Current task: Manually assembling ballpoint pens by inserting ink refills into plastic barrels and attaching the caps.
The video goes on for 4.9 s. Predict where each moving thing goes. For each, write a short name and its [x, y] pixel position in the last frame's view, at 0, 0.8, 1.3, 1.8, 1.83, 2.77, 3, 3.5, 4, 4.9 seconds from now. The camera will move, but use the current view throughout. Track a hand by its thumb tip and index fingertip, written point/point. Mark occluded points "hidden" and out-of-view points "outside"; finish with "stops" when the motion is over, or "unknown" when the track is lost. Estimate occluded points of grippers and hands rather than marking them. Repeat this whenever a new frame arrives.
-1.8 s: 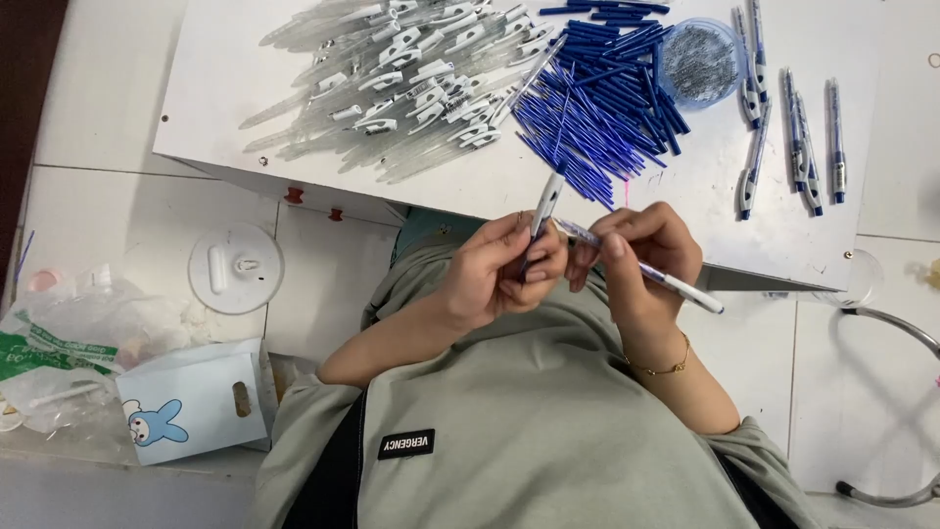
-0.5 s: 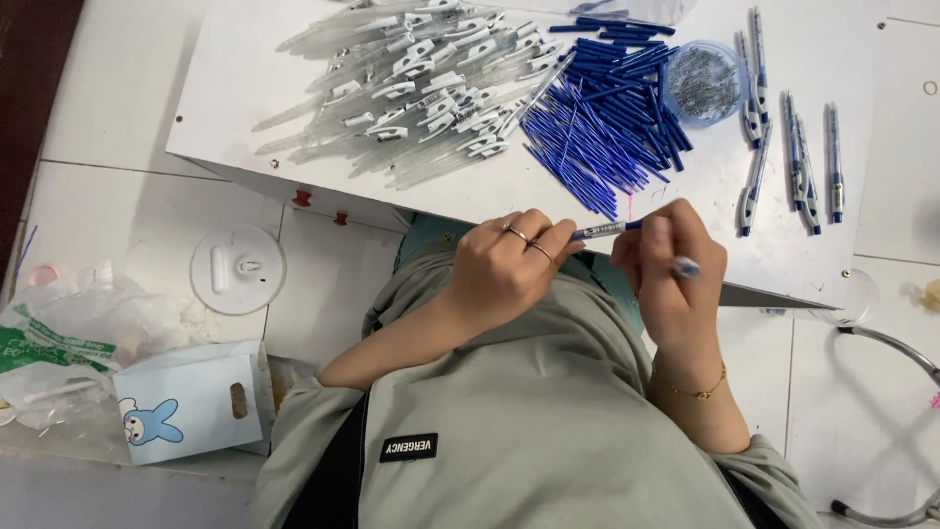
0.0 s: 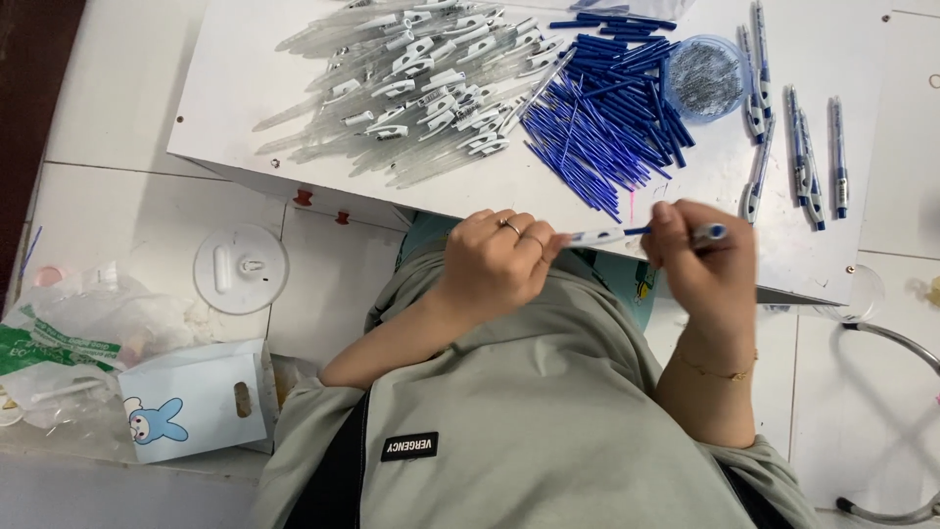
blue and white ballpoint pen: [708, 235] [800, 137] [875, 158] [887, 165] [887, 165] [879, 161] [873, 161] [881, 165] [819, 146] [680, 88]
clear pen barrel with white clip: [566, 240] [520, 175] [651, 64] [807, 88] [807, 91] [771, 111] [768, 109] [787, 78] [720, 109] [589, 171]
blue plastic pen insert: [643, 231] [746, 134] [822, 132] [849, 129] [849, 129] [845, 134] [843, 133] [853, 131] [760, 131] hidden
thin blue ink refill: hidden [668, 131] [752, 107] [803, 104] [803, 103] [789, 104] [788, 99] [793, 67] hidden hidden
left hand: [568, 238]/[544, 240] [514, 168]/[516, 207] [660, 121]/[645, 78] [747, 73]/[796, 73] [745, 75]/[794, 75] [756, 76]/[773, 82] [757, 71]/[766, 78] [755, 57]/[781, 53] [679, 19]/[683, 14] [583, 130]/[565, 161]
right hand: [653, 201]/[646, 262] [778, 125]/[767, 148] [858, 131]/[860, 155] [884, 131]/[872, 164] [885, 132]/[873, 165] [877, 128]/[857, 161] [871, 131]/[857, 159] [887, 135]/[869, 167] [788, 134]/[796, 156] [657, 90]/[650, 72]

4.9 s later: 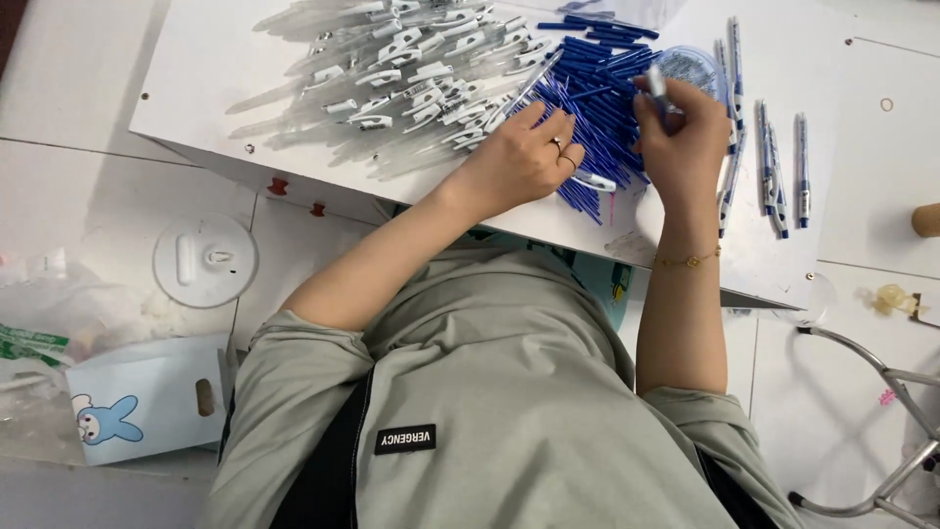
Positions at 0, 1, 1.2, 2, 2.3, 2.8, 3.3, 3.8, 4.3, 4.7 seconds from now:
blue and white ballpoint pen: [661, 97] [744, 161] [755, 156] [604, 296] [699, 313] [601, 236] [654, 245] [635, 277] [622, 296] [699, 261]
clear pen barrel with white clip: [730, 184] [749, 173] [753, 171] [603, 233] [543, 253] [558, 249] [549, 224] [543, 231] [534, 231] [578, 255]
blue plastic pen insert: hidden hidden hidden [638, 198] [609, 192] [566, 183] [559, 175] [547, 191] [535, 190] [634, 257]
left hand: [568, 133]/[549, 162] [355, 38]/[354, 32] [352, 49]/[334, 28] [556, 260]/[570, 274] [562, 256]/[587, 252] [552, 240]/[577, 247] [523, 220]/[565, 211] [531, 241]/[555, 251] [523, 241]/[550, 253] [568, 243]/[585, 240]
right hand: [639, 97]/[633, 80] [727, 166]/[750, 184] [732, 172]/[770, 183] [554, 280]/[570, 285] [696, 262]/[640, 245] [573, 216]/[576, 202] [714, 229]/[587, 223] [560, 265]/[575, 245] [544, 265]/[555, 255] [668, 219]/[627, 247]

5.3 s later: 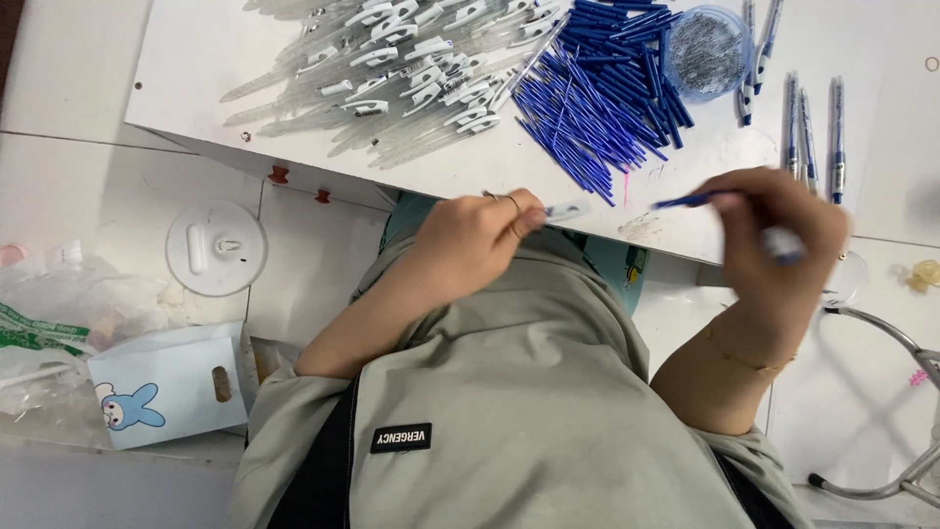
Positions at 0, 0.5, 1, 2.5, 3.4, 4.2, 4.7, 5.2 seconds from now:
blue and white ballpoint pen: [778, 244] [716, 66] [592, 157] [613, 252] [766, 77] [591, 88] [722, 137] [831, 169]
clear pen barrel with white clip: [536, 217] [527, 202] [539, 239] [503, 256] [482, 193] [371, 67] hidden hidden
thin blue ink refill: hidden [520, 213] [536, 246] [622, 243] [739, 61] hidden hidden hidden
left hand: [538, 218]/[536, 217] [527, 189]/[546, 203] [543, 210]/[561, 240] [529, 247]/[505, 265] [504, 174]/[487, 207] [376, 82]/[358, 85] [360, 56]/[360, 43] [352, 58]/[347, 41]
right hand: [717, 182]/[708, 189] [698, 58]/[682, 73] [574, 169]/[543, 185] [615, 243]/[593, 230] [745, 66]/[771, 112] [607, 84]/[595, 68] [710, 113]/[710, 109] [800, 169]/[834, 173]

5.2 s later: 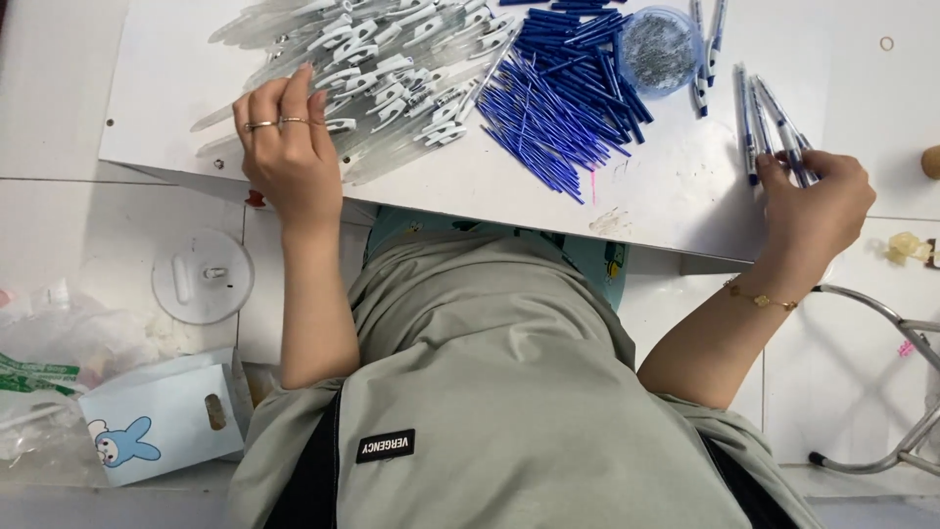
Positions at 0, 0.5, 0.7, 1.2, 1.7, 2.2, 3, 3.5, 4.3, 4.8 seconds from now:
blue and white ballpoint pen: [793, 154] [807, 149] [595, 266] [652, 300] [594, 293] [681, 331] [674, 287] [698, 235] [610, 267] [588, 270]
clear pen barrel with white clip: [767, 140] [745, 137] [566, 249] [507, 213] [507, 226] [533, 248] [554, 256] [558, 247] [520, 206] [503, 200]
blue plastic pen insert: hidden hidden hidden [546, 167] [549, 176] [605, 217] hidden hidden [550, 152] [524, 148]
left hand: [314, 85]/[308, 69] [402, 128]/[393, 113] [538, 246]/[529, 189] [488, 226]/[529, 247] [495, 233]/[523, 262] [533, 252]/[551, 242] [543, 261]/[543, 256] [552, 254]/[533, 254] [503, 211]/[511, 241] [483, 210]/[504, 244]
right hand: [764, 157]/[796, 158] [774, 170]/[771, 162] [614, 232]/[596, 232] [724, 297]/[563, 247] [526, 264]/[546, 253] [581, 263]/[581, 259] [617, 212]/[626, 278] [623, 199]/[646, 269] [573, 222]/[562, 224] [539, 219]/[548, 229]

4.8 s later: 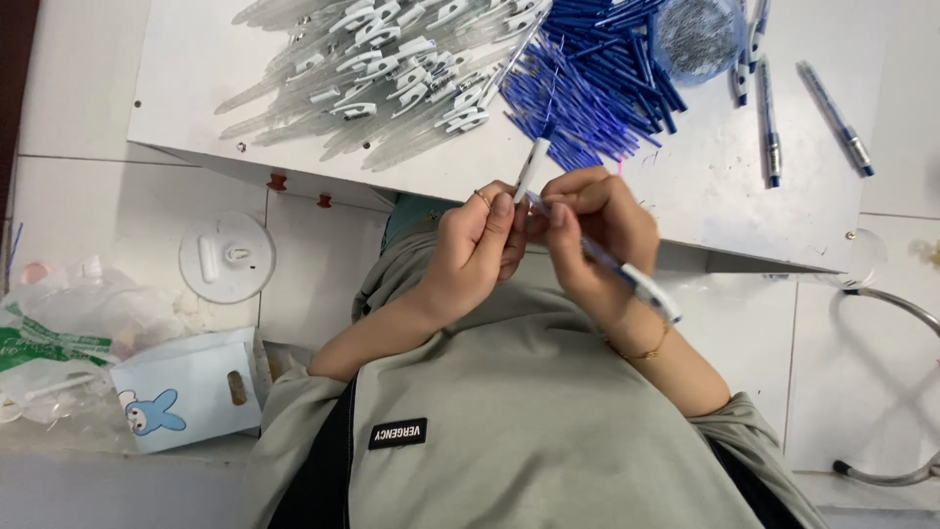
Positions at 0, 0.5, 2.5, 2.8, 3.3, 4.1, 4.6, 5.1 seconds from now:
blue and white ballpoint pen: [609, 260] [686, 199] [873, 100] [768, 58] [645, 142] [670, 156] [673, 84] [813, 93]
clear pen barrel with white clip: [523, 184] [555, 218] hidden [480, 91] [561, 175] [563, 183] [555, 189] hidden
blue plastic pen insert: [548, 131] [619, 210] [802, 102] [694, 72] hidden hidden hidden hidden
thin blue ink refill: hidden hidden [733, 78] [634, 50] hidden hidden hidden hidden
left hand: [502, 194]/[522, 230] [547, 220]/[551, 210] unknown
right hand: [560, 205]/[569, 216] [655, 169]/[610, 212] [847, 94]/[822, 125] [726, 70]/[707, 91] [627, 135]/[636, 138] [655, 173]/[671, 164] [651, 85]/[658, 91] [797, 101]/[804, 146]

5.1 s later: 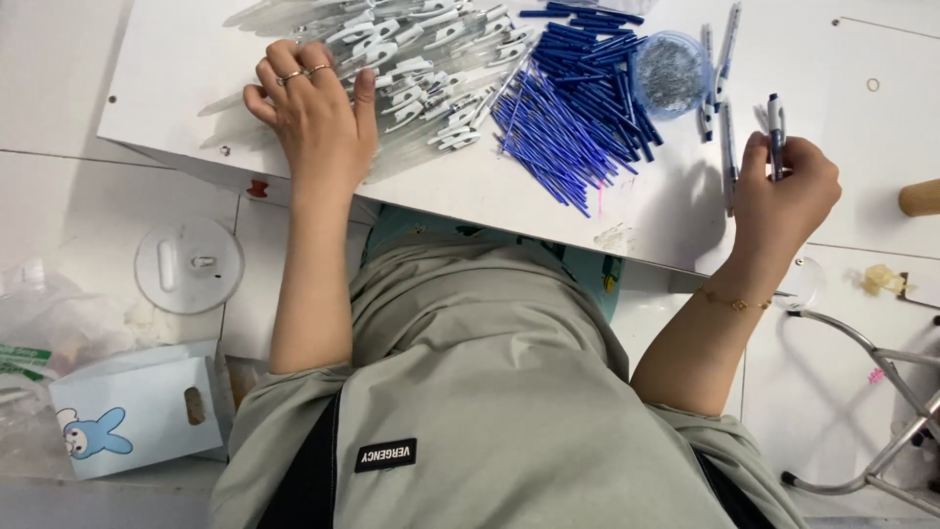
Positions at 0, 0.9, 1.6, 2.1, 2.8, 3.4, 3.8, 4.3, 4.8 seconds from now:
blue and white ballpoint pen: [775, 135] [627, 228] [687, 312] [629, 289] [625, 291] [645, 256] [707, 260] [752, 310] [689, 104]
clear pen barrel with white clip: [728, 159] [582, 218] [521, 210] [541, 231] [541, 223] [556, 241] [558, 256] [528, 241] [491, 217]
blue plastic pen insert: [730, 212] hidden [533, 161] [557, 181] [561, 179] [596, 218] [617, 241] [648, 217] hidden
left hand: [364, 66]/[331, 70] [442, 143]/[459, 145] [513, 217]/[546, 228] [527, 237]/[554, 267] [528, 230]/[558, 246] [535, 230]/[564, 218] [551, 252]/[565, 248] [528, 246]/[538, 245] [502, 193]/[512, 198]
right hand: [762, 141]/[768, 181] [649, 211]/[629, 212] [773, 352]/[632, 216] [558, 267]/[575, 249] [540, 241]/[563, 236] [606, 204]/[611, 272] [634, 211]/[646, 263] [680, 208]/[696, 222] [666, 94]/[662, 80]

